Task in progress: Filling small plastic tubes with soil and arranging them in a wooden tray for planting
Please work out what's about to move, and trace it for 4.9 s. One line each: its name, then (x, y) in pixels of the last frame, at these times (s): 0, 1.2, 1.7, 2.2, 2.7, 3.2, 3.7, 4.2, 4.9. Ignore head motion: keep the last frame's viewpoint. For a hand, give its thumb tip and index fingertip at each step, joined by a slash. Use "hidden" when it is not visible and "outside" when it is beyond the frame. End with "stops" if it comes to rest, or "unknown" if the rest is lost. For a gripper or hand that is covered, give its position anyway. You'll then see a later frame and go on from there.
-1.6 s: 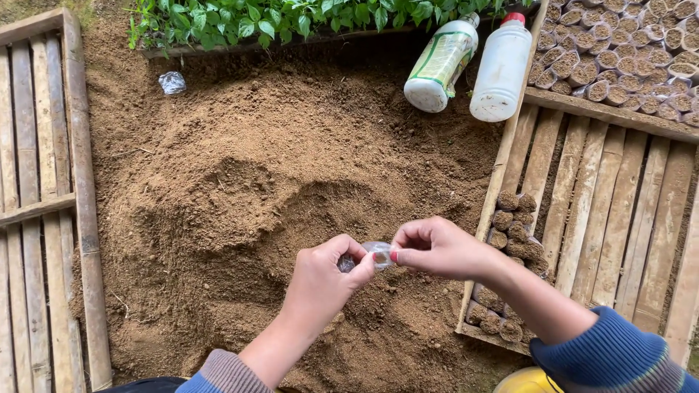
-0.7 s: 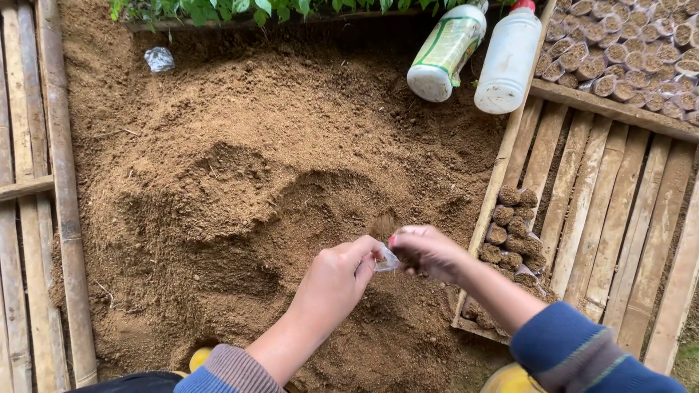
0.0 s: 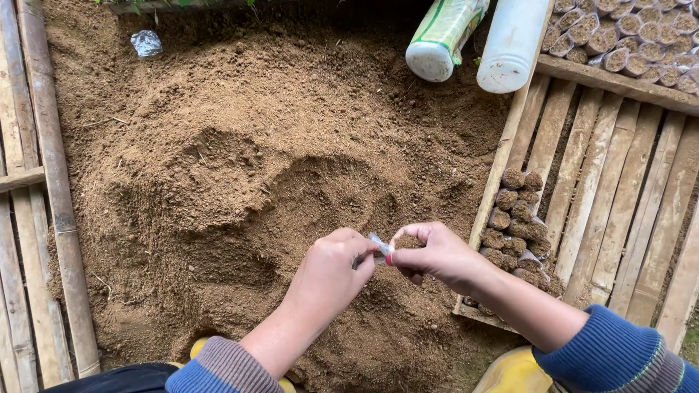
small clear plastic soil tube: (379, 247) (380, 264) (383, 260) (373, 251) (369, 252) (377, 256) (378, 263) (386, 253) (393, 248)
small clear plastic soil tube: hidden hidden (364, 269) (357, 266) (349, 263) (359, 264) stops
left hand: (368, 257)/(374, 248) (378, 274)/(391, 256) (377, 268)/(389, 250) (365, 260)/(365, 249) (353, 262)/(366, 243) (366, 268)/(374, 245) (375, 275)/(388, 253) (375, 268)/(382, 236) (382, 263)/(390, 234)
right hand: (390, 262)/(391, 259) (405, 224)/(395, 259) (394, 245)/(385, 237) (382, 252)/(380, 251) (364, 232)/(363, 218) (407, 193)/(395, 203) (398, 215)/(392, 247) (383, 225)/(373, 224) (399, 250)/(389, 230)

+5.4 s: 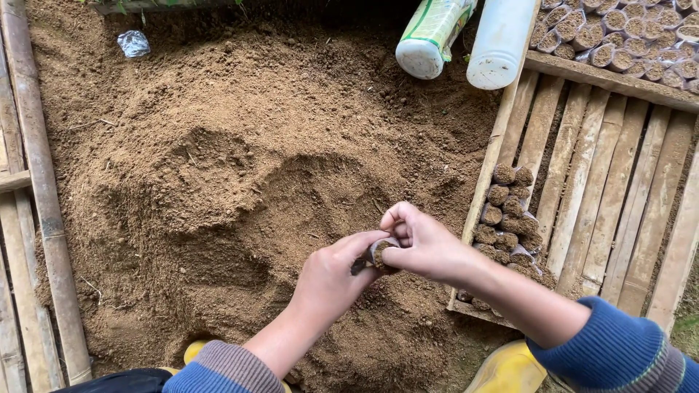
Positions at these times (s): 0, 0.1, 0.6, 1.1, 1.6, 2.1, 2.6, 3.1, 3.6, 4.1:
small clear plastic soil tube: (383, 254) (376, 252) (375, 245) (388, 254) (394, 259) (394, 266) (467, 311) (587, 269) (564, 256) (566, 262)
small clear plastic soil tube: (358, 265) (351, 261) (352, 261) (363, 268) (366, 271) (372, 273) (407, 298) (402, 318) (394, 327) (403, 327)
left hand: (379, 261)/(384, 236) (371, 256)/(379, 232) (380, 259)/(385, 231) (380, 271)/(386, 232) (394, 272)/(402, 233) (390, 275)/(396, 249) (428, 305)/(431, 245) (429, 320)/(435, 300) (418, 328)/(426, 310) (428, 331)/(433, 312)
right hand: (383, 255)/(384, 237) (381, 256)/(375, 231) (391, 242)/(391, 241) (421, 194)/(414, 205) (417, 255)/(383, 244) (431, 277)/(387, 235) (472, 329)/(443, 289) (577, 281)/(580, 266) (560, 274)/(546, 259) (565, 272)/(539, 252)

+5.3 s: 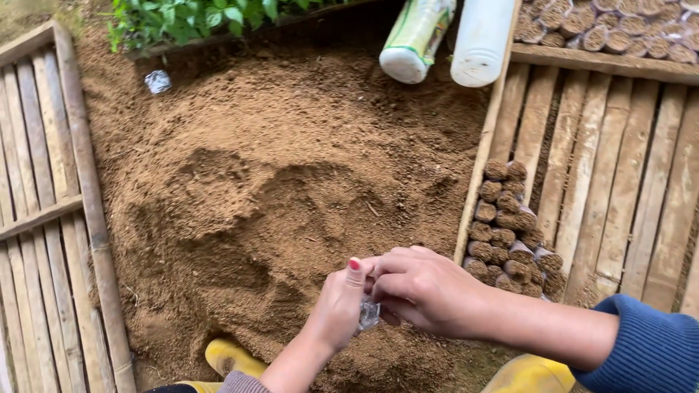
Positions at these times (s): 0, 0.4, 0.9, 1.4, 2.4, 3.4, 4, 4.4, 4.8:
small clear plastic soil tube: (368, 313) (376, 285) (371, 290) (373, 300) (393, 277) (388, 220) (382, 225) (381, 232) (381, 234)
left hand: (362, 255)/(408, 270) (340, 255)/(381, 261) (359, 310)/(372, 264) (337, 318)/(345, 231) (367, 288)/(388, 265) (374, 226)/(392, 210) (371, 234)/(381, 227) (375, 245)/(384, 230) (377, 244)/(388, 230)
right hand: (385, 311)/(382, 301) (408, 289)/(402, 293) (394, 312)/(390, 300) (401, 301)/(397, 300) (411, 282)/(407, 279) (399, 254)/(404, 241) (450, 154)/(444, 172) (447, 155)/(432, 179) (450, 157)/(431, 186)

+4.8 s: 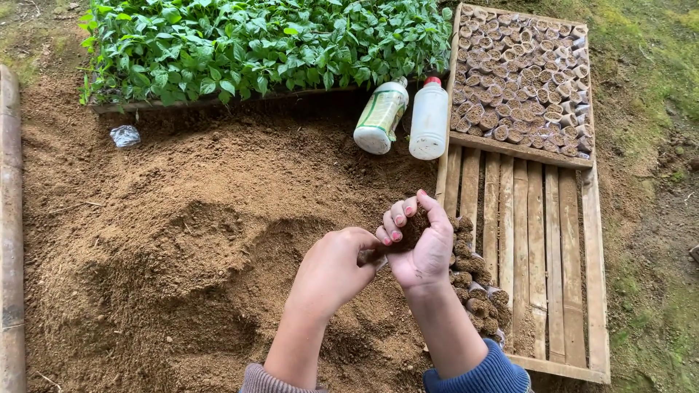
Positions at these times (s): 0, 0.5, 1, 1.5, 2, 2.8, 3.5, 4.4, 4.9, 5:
small clear plastic soil tube: (372, 259) (370, 253) (369, 251) (359, 247) (368, 249) (367, 253) (331, 267) (348, 275) (353, 270) (354, 270)
left hand: (371, 267)/(377, 256) (365, 264)/(379, 245) (373, 270)/(378, 245) (363, 262)/(372, 235) (364, 260)/(368, 232) (365, 268)/(372, 248) (320, 279)/(334, 254) (342, 291)/(354, 275) (350, 291)/(364, 267) (352, 292)/(365, 268)
right hand: (425, 192)/(415, 213) (428, 193)/(418, 215) (429, 193)/(420, 223) (364, 239)/(389, 236) (402, 207)/(416, 224) (411, 209)/(402, 235) (329, 301)/(329, 303) (396, 210)/(396, 233) (402, 207)/(396, 239) (402, 208)/(397, 239)

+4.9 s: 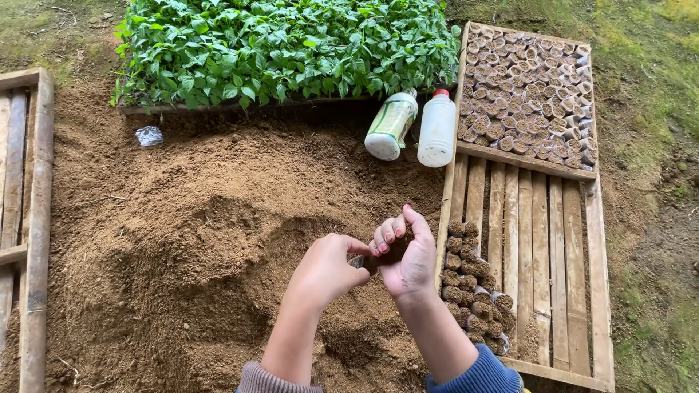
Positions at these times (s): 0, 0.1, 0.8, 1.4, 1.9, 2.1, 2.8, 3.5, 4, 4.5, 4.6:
small clear plastic soil tube: (364, 263) (365, 263) (363, 256) (378, 255) (382, 265) (381, 265) (376, 260) (386, 267) (389, 261) (403, 280) (407, 280)
left hand: (361, 282)/(374, 261) (363, 282)/(375, 262) (366, 275)/(376, 251) (373, 279)/(382, 255) (379, 286)/(388, 259) (383, 290)/(387, 267) (370, 275)/(374, 256) (385, 288)/(385, 267) (385, 284)/(388, 253) (392, 291)/(389, 204) (392, 295)/(391, 206)
right hand: (412, 205)/(406, 233) (413, 205)/(407, 234) (366, 255)/(383, 247) (375, 253)/(404, 242) (420, 202)/(430, 233) (418, 206)/(428, 238) (385, 259)/(408, 246) (419, 206)/(426, 237) (422, 216)/(396, 207) (403, 268)/(395, 253) (406, 256)/(398, 255)

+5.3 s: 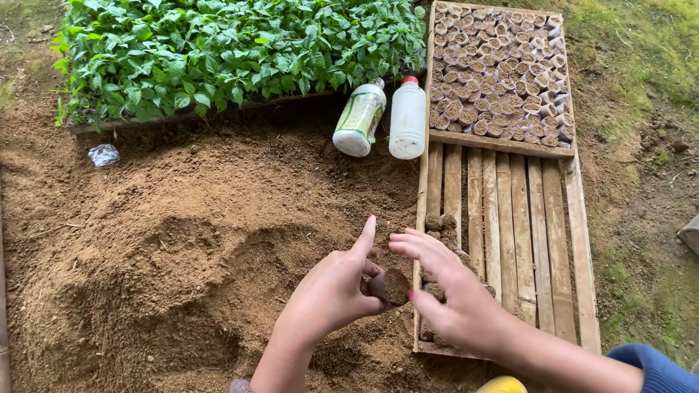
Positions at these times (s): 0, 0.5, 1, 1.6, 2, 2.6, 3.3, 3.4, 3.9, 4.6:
small clear plastic soil tube: (391, 287) (400, 294) (387, 292) (429, 302) (459, 251) (447, 256) (446, 255) (444, 255) (448, 252) (452, 249)
left hand: (373, 304)/(369, 212) (381, 310)/(378, 217) (394, 310)/(381, 218) (411, 316)/(415, 237) (418, 304)/(420, 264) (420, 317)/(420, 282) (427, 316)/(430, 283) (428, 318)/(431, 285) (429, 316)/(431, 283) (437, 298)/(430, 269)
right hand: (420, 296)/(391, 248) (410, 261)/(399, 272) (426, 322)/(389, 270) (440, 313)/(426, 303) (463, 249)/(458, 249) (458, 261)/(443, 254) (459, 266)/(442, 253) (456, 267)/(440, 253) (461, 269)/(445, 244) (464, 263)/(449, 234)

